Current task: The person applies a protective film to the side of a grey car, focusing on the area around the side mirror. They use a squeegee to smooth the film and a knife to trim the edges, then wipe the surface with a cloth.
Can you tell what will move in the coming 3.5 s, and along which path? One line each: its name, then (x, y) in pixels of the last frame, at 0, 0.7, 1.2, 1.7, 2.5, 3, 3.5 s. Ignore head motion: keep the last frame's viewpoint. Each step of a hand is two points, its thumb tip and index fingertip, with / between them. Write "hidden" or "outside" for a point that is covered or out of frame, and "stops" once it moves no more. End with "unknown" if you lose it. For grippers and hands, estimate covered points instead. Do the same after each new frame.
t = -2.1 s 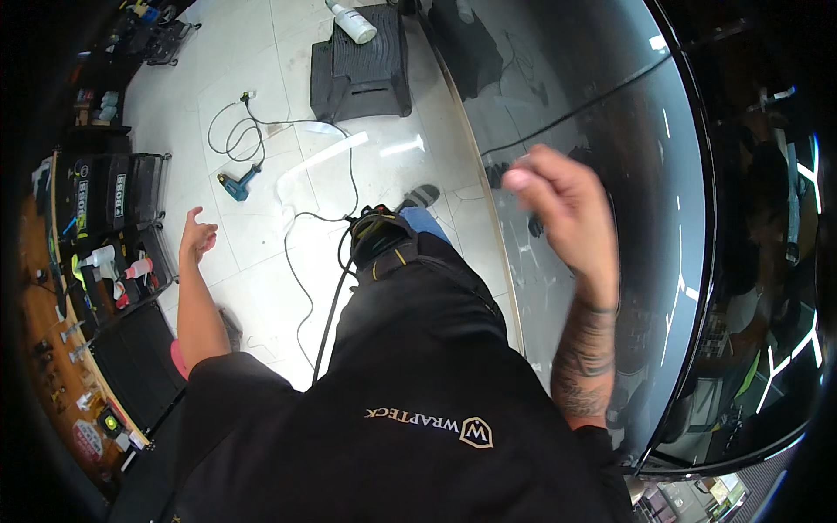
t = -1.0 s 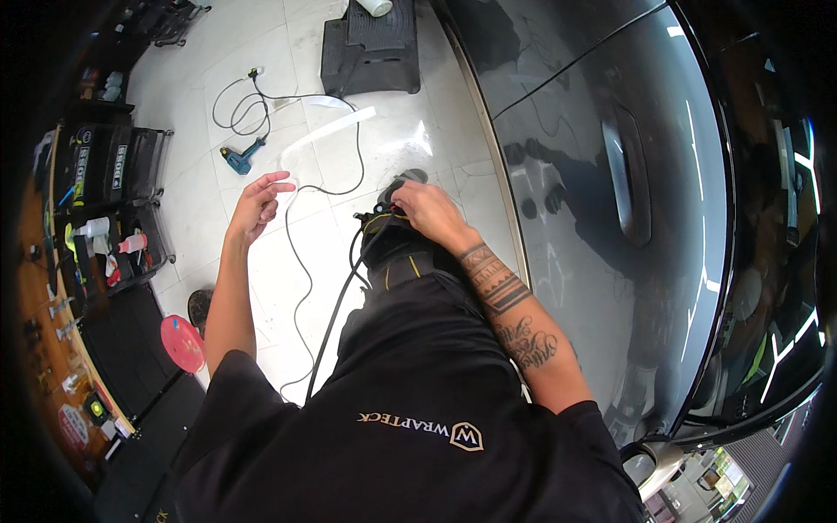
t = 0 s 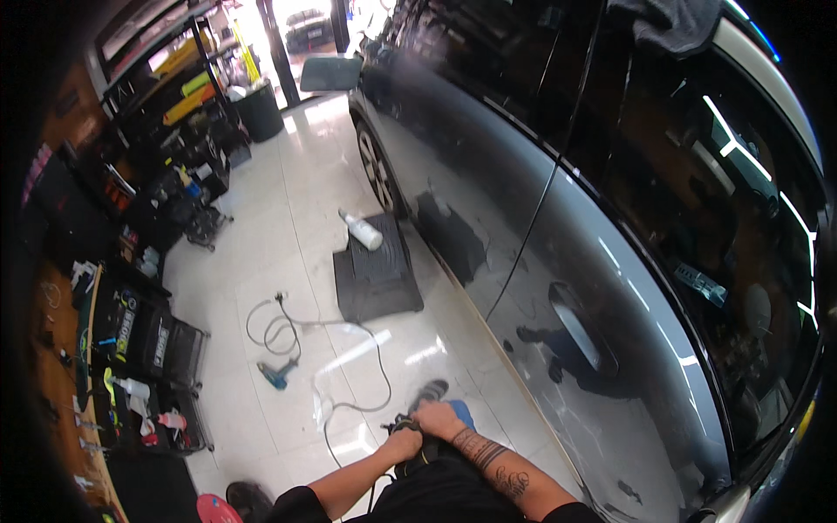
yellow squeegee: hidden (417, 442) (419, 449) (424, 458) hidden hidden hidden
left hand: (414, 443)/(411, 445) (395, 454)/(404, 453) (379, 427)/(378, 419) (319, 424)/(326, 408) (401, 451)/(393, 451) (398, 418)/(390, 417) (379, 350)/(386, 348)
right hand: (417, 421)/(416, 419) (445, 417)/(445, 408) (432, 447)/(428, 443) (436, 455)/(434, 452) (463, 343)/(443, 334) outside outside

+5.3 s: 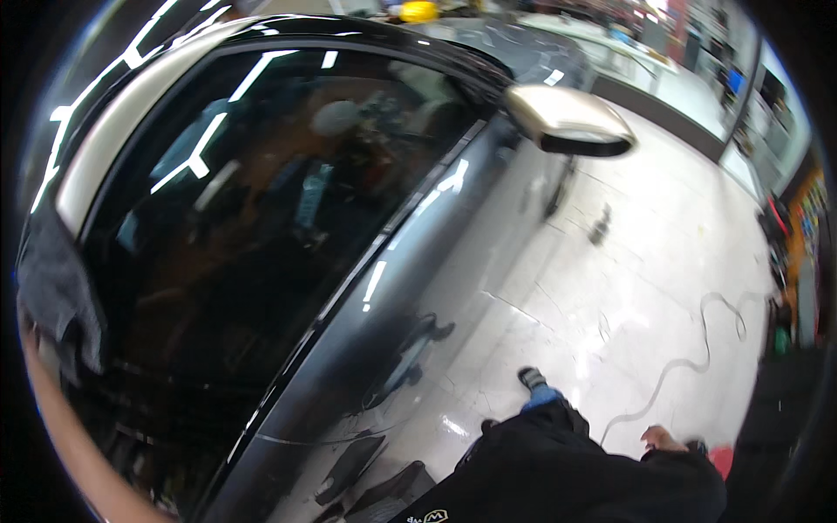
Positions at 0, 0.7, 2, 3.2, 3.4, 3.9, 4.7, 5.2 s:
blue-grey microfiber cloth: (487, 407) hidden hidden (513, 418) (545, 339) (553, 185) (550, 238) (504, 199)
left hand: (50, 283)/(51, 272) (252, 455)/(247, 438) outside (495, 419)/(482, 420) (540, 324)/(531, 324) (534, 306)/(528, 273) (471, 371)/(475, 349) (471, 372)/(475, 351)
right hand: (634, 446)/(630, 440) (621, 432)/(620, 434) (440, 494)/(432, 495) (557, 405)/(548, 381) (561, 340)/(532, 303) (557, 172)/(549, 153) (531, 200)/(522, 182) (527, 204)/(505, 209)

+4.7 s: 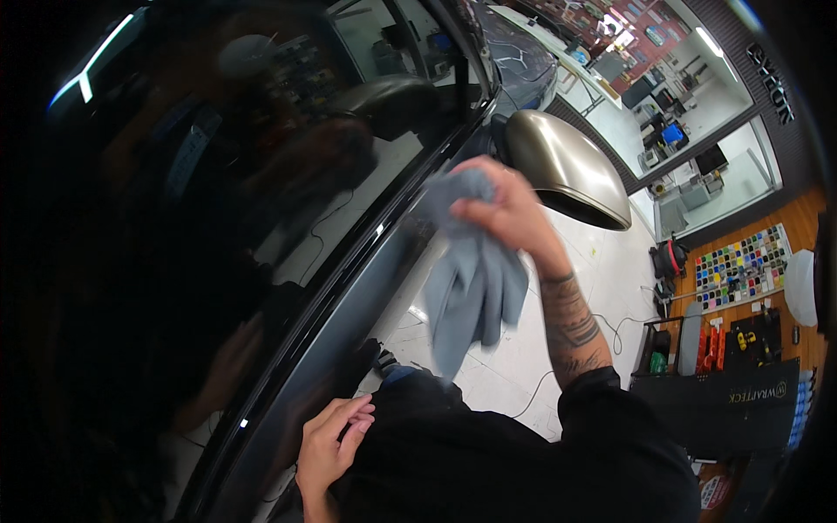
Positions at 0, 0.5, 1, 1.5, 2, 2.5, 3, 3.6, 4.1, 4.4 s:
blue-grey microfiber cloth: (471, 268) (416, 206) (303, 382) (330, 355) (226, 518) outside outside outside outside outside
left hand: (366, 421)/(368, 397) (366, 422)/(368, 399) (364, 424)/(360, 403) (312, 507)/(300, 491) outside outside outside outside outside/(366, 522) (384, 486)/(387, 491)
right hand: (454, 214)/(446, 186) (446, 216)/(417, 221) (349, 370)/(318, 380) (369, 340)/(324, 353) (255, 500)/(230, 516) outside outside outside (374, 495)/(357, 492) (431, 455)/(420, 449)

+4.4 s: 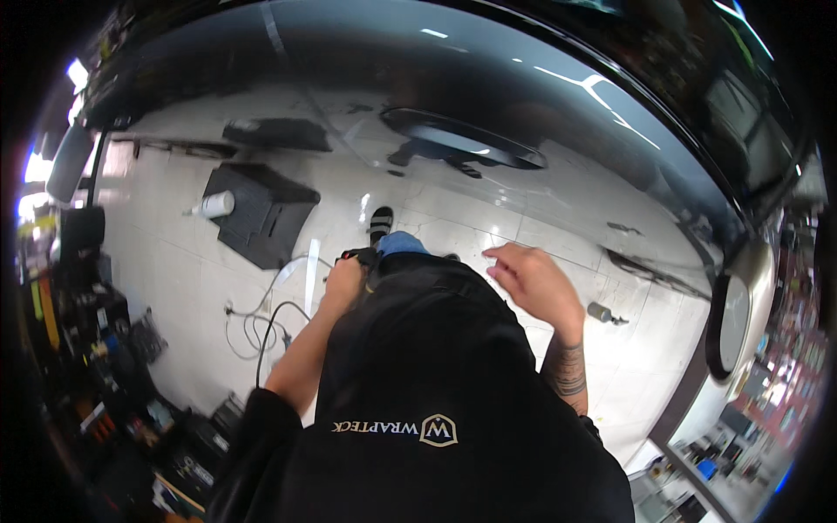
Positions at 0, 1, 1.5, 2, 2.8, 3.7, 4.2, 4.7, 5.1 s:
blue-grey microfiber cloth: (297, 287) (347, 252) hidden hidden hidden hidden hidden hidden hidden
slim metal utility knife: hidden (284, 214) (585, 85) (705, 140) (719, 183) (746, 200) (774, 229) hidden hidden
left hand: (361, 265)/(352, 272) (254, 222)/(257, 227) (598, 99)/(567, 112) (720, 153)/(697, 157) (731, 191)/(710, 183) (749, 203)/(742, 204) (767, 218)/(769, 216) stops
right hand: (489, 276)/(486, 262) (552, 284)/(553, 276) (805, 310)/(799, 290) (769, 257)/(763, 250) (752, 244)/(749, 236) (763, 242)/(759, 226) (749, 244)/(744, 234) stops

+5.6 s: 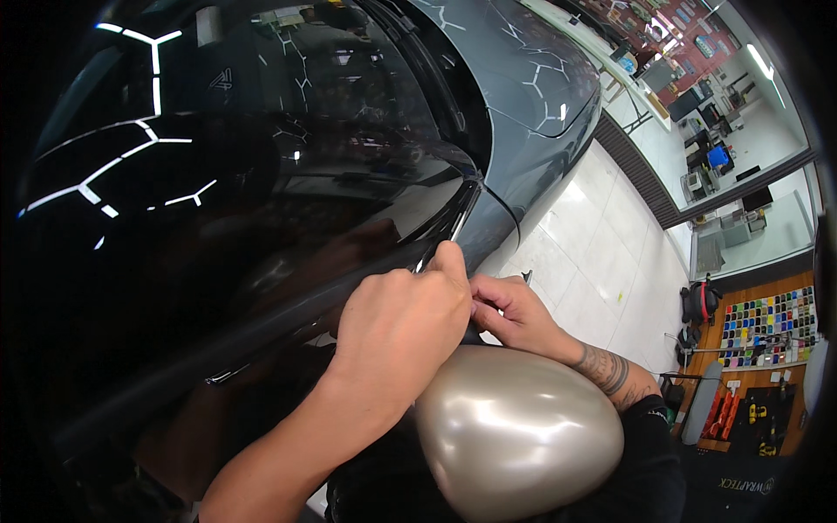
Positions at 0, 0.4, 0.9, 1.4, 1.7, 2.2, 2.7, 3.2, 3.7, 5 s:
left hand: (434, 292)/(431, 284) (433, 292)/(429, 288) (432, 294)/(428, 287) (424, 303)/(422, 284) (421, 305)/(420, 283) (417, 308)/(412, 306) (407, 326)/(403, 316) (399, 334)/(391, 342) (389, 344)/(382, 352) (342, 391)/(340, 379)

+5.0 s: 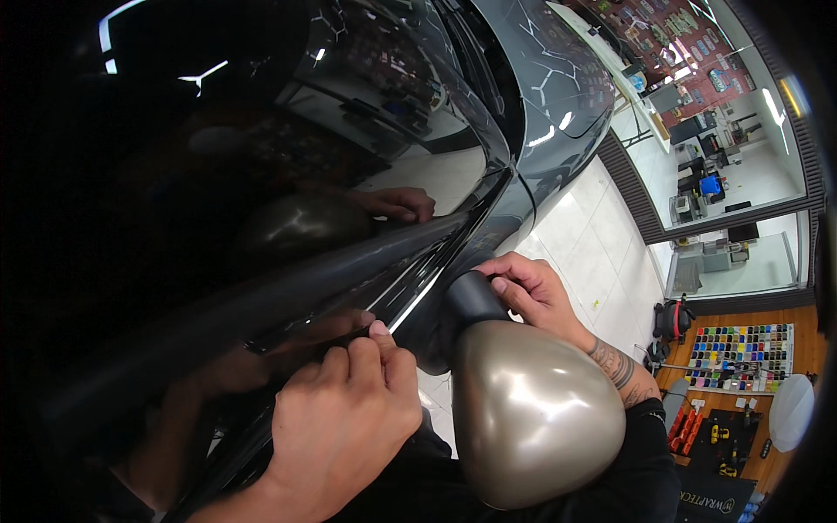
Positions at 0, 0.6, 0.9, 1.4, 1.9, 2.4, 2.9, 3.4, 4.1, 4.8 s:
left hand: (372, 358)/(371, 345) (361, 367)/(358, 358) (356, 370)/(354, 365) (358, 368)/(351, 380) (350, 372)/(346, 368) (335, 386)/(340, 361) (320, 399)/(326, 372) (316, 411)/(309, 407) (299, 425)/(302, 408) (296, 426)/(296, 409)

